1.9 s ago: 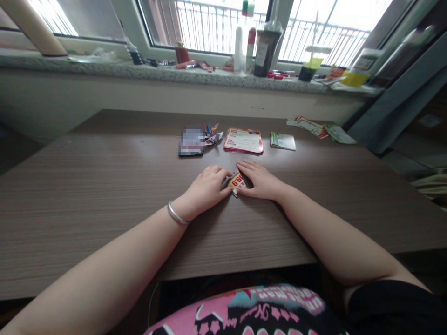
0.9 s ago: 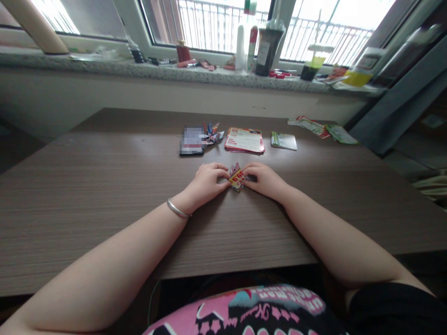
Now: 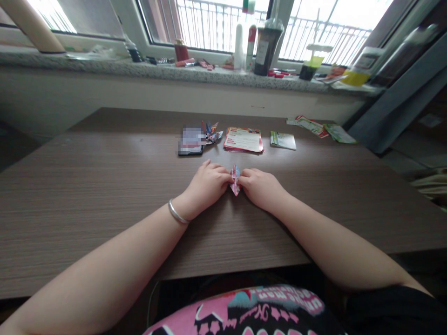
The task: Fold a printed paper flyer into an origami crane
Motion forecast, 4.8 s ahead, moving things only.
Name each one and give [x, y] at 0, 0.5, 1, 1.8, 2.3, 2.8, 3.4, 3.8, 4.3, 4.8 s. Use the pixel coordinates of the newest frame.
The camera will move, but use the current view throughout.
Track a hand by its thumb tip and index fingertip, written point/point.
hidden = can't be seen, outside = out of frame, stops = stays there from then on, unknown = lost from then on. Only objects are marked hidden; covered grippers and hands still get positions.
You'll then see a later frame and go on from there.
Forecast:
folded printed paper flyer: [235, 181] [235, 184] [235, 185] [235, 187] [235, 189] [235, 186] [236, 186] [236, 185] [235, 185] [229, 188]
left hand: [228, 182]/[234, 184] [228, 184]/[232, 187] [224, 188]/[227, 190] [228, 187]/[228, 176] [231, 192]/[231, 183] [229, 182]/[232, 181] [229, 189]/[234, 189] [224, 185]/[232, 189] [229, 187]/[227, 186] [225, 183]/[220, 174]
right hand: [241, 184]/[237, 184] [241, 186]/[241, 189] [245, 186]/[245, 190] [239, 189]/[237, 182] [238, 192]/[234, 183] [240, 185]/[239, 180] [242, 192]/[239, 187] [242, 182]/[237, 181] [238, 184]/[236, 179] [238, 186]/[238, 187]

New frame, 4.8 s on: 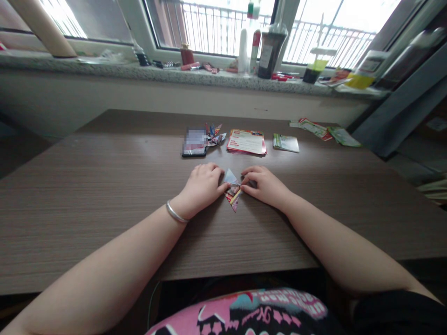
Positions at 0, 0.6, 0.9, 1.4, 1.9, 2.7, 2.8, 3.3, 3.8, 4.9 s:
folded printed paper flyer: [233, 189] [235, 194] [235, 194] [235, 194] [239, 190] [238, 193] [238, 193] [238, 192] [238, 192] [240, 181]
left hand: [228, 184]/[224, 175] [233, 190]/[232, 180] [231, 192]/[233, 181] [231, 189]/[230, 189] [233, 189]/[234, 187] [231, 190]/[235, 191] [231, 189]/[236, 191] [232, 190]/[234, 194] [228, 191]/[230, 196] [234, 193]/[241, 187]
right hand: [241, 188]/[241, 188] [240, 191]/[239, 181] [240, 192]/[239, 180] [242, 192]/[243, 189] [246, 186]/[245, 186] [248, 188]/[240, 190] [247, 189]/[240, 191] [247, 191]/[241, 196] [243, 198]/[248, 196] [246, 186]/[243, 180]

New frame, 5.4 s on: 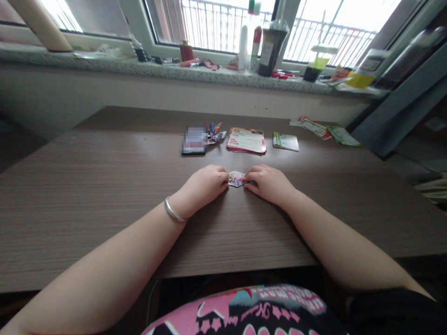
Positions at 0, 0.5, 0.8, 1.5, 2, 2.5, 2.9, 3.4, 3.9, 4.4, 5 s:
left hand: [228, 183]/[226, 184] [231, 183]/[231, 182] [232, 183]/[229, 181] [233, 182]/[226, 185] [233, 187]/[231, 189] [232, 189]/[229, 189] [233, 190]/[236, 188] [234, 192]/[238, 188] [234, 189]/[237, 188] [231, 190]/[236, 189] [229, 190]/[235, 190]

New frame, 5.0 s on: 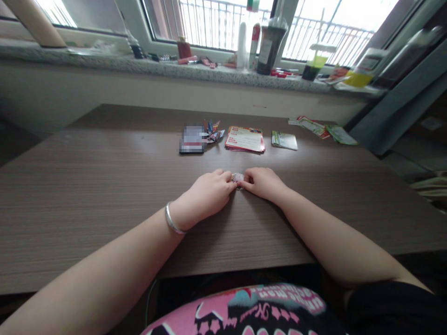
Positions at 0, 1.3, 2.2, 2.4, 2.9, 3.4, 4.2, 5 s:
left hand: [227, 190]/[233, 189] [223, 188]/[224, 191] [229, 191]/[236, 186] [230, 188]/[233, 186] [231, 189]/[235, 186] [235, 193]/[237, 180] [231, 186]/[228, 184] [234, 184]/[226, 186]
right hand: [239, 183]/[247, 186] [246, 185]/[255, 187] [249, 181]/[243, 183] [247, 185]/[241, 187] [247, 184]/[239, 185] [243, 187]/[242, 182] [239, 188]/[240, 188] [237, 188]/[237, 187]

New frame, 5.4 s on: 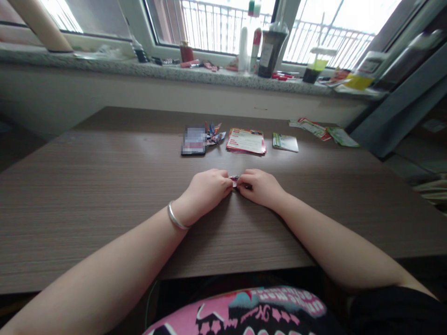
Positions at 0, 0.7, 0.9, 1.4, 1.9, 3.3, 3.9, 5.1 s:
left hand: [232, 187]/[227, 189] [229, 191]/[234, 188] [229, 192]/[239, 188] [230, 192]/[237, 189] [228, 191]/[237, 188] [230, 191]/[237, 188] [227, 194]/[236, 191] [225, 192]/[226, 194]
right hand: [240, 187]/[238, 188] [239, 185]/[245, 190] [240, 184]/[246, 189] [241, 183]/[246, 188] [242, 183]/[246, 187] [245, 185]/[243, 188] [247, 186]/[243, 188] [257, 187]/[251, 192]

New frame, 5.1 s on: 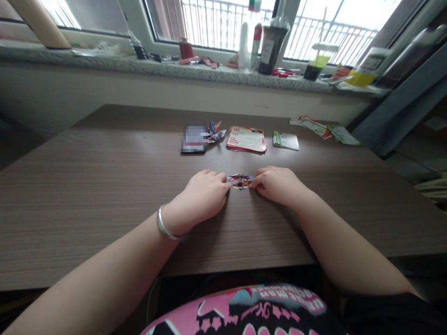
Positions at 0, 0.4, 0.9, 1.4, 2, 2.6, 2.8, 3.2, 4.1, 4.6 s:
left hand: [225, 190]/[226, 193] [225, 187]/[228, 187] [232, 184]/[233, 173] [236, 187]/[235, 177] [233, 187]/[234, 180] [237, 186]/[238, 181] [234, 183]/[236, 183] [232, 186]/[234, 186] [231, 188]/[233, 190] [232, 184]/[232, 186]
right hand: [257, 186]/[251, 190] [255, 185]/[251, 189] [247, 177]/[245, 175] [241, 190]/[239, 179] [242, 190]/[241, 183] [245, 184]/[244, 181] [244, 185]/[242, 181] [245, 189]/[242, 184] [243, 187]/[240, 188] [241, 188]/[239, 186]

